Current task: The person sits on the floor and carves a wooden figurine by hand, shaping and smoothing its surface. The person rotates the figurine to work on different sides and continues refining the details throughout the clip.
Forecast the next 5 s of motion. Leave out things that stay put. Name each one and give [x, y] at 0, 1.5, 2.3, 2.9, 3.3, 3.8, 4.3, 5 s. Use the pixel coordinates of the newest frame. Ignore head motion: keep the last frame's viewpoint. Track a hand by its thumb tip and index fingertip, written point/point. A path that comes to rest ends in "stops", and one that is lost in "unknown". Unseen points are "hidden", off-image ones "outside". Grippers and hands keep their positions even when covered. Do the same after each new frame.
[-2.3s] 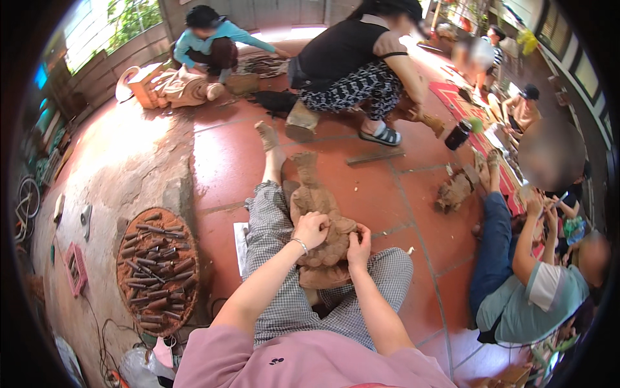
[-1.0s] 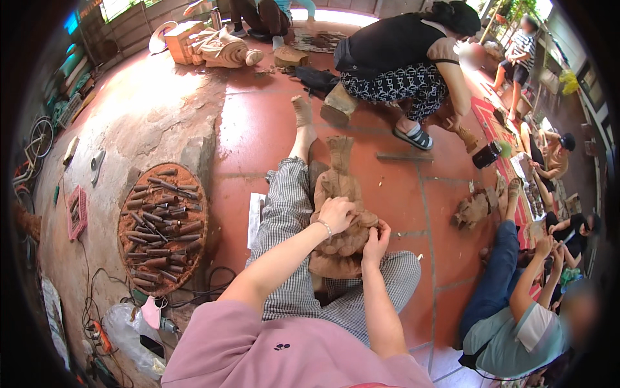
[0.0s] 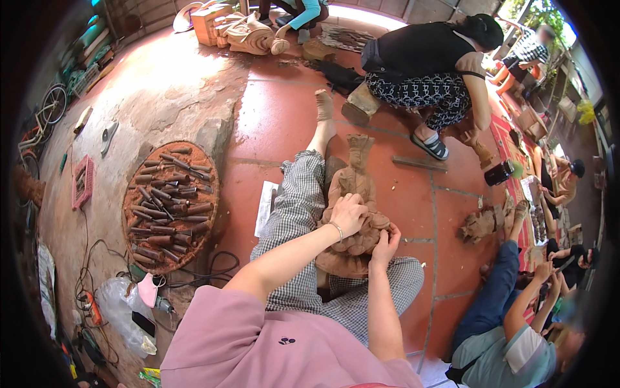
left hand: [363, 216]/[362, 215] [360, 216]/[359, 214] [360, 216]/[357, 214] [360, 217]/[359, 213] [357, 215]/[356, 214] [360, 216]/[356, 215] [362, 215]/[361, 212] [350, 216]/[349, 214]

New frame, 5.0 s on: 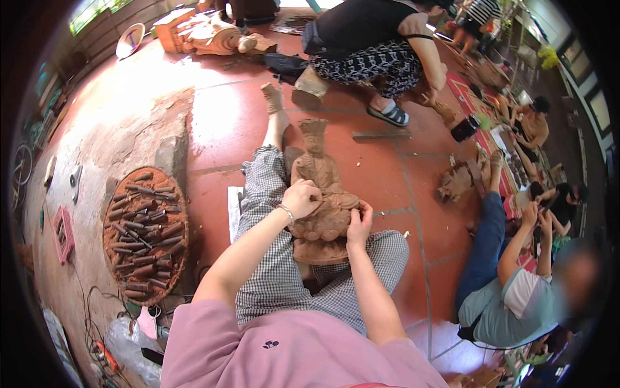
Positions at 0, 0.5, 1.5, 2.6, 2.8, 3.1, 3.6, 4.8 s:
small brown sandpaper piece: hidden hidden [312, 225] [321, 204] [325, 209] [313, 197] [325, 205] [318, 198]
left hand: [319, 202]/[317, 200] [320, 199]/[317, 198] [310, 228]/[307, 223] [301, 200]/[298, 179] [300, 200]/[297, 180] [299, 200]/[298, 180] [298, 199]/[298, 180] [295, 196]/[297, 180]
right hand: [355, 208]/[358, 201] [354, 208]/[357, 202] [318, 239]/[313, 225] [325, 209]/[327, 204] [330, 212]/[332, 209] [318, 200]/[319, 197] [330, 207]/[332, 204] [324, 200]/[325, 197]

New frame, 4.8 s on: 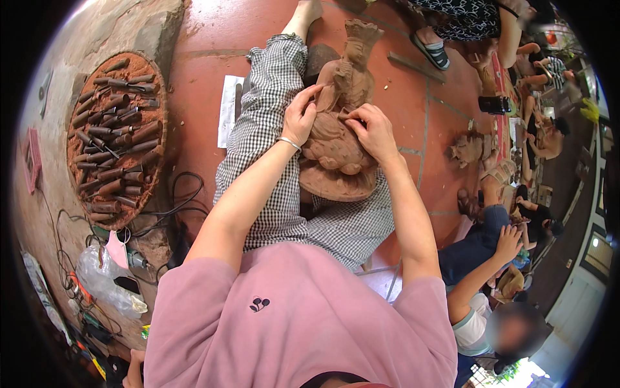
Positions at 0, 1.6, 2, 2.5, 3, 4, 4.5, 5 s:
carved wooden seated figurine: [340, 116] [343, 119] [343, 119] [345, 120] [346, 119] [344, 118] [342, 116] [331, 136]
small brown sandpaper piece: [342, 116] [358, 137] [345, 135] [375, 136] [372, 134] [369, 137] [366, 137] [299, 139]
left hand: [313, 105]/[320, 87] [310, 103]/[318, 87] [309, 102]/[317, 86] [308, 102]/[315, 86] [364, 124]/[355, 116] [354, 134]/[354, 130] [353, 133]/[351, 127] [233, 156]/[244, 153]
right hand: [348, 122]/[350, 117] [361, 140]/[361, 134] [355, 139]/[355, 134] [381, 134]/[381, 130] [372, 141]/[377, 127] [376, 142]/[375, 137] [379, 138]/[376, 133] [299, 147]/[297, 137]

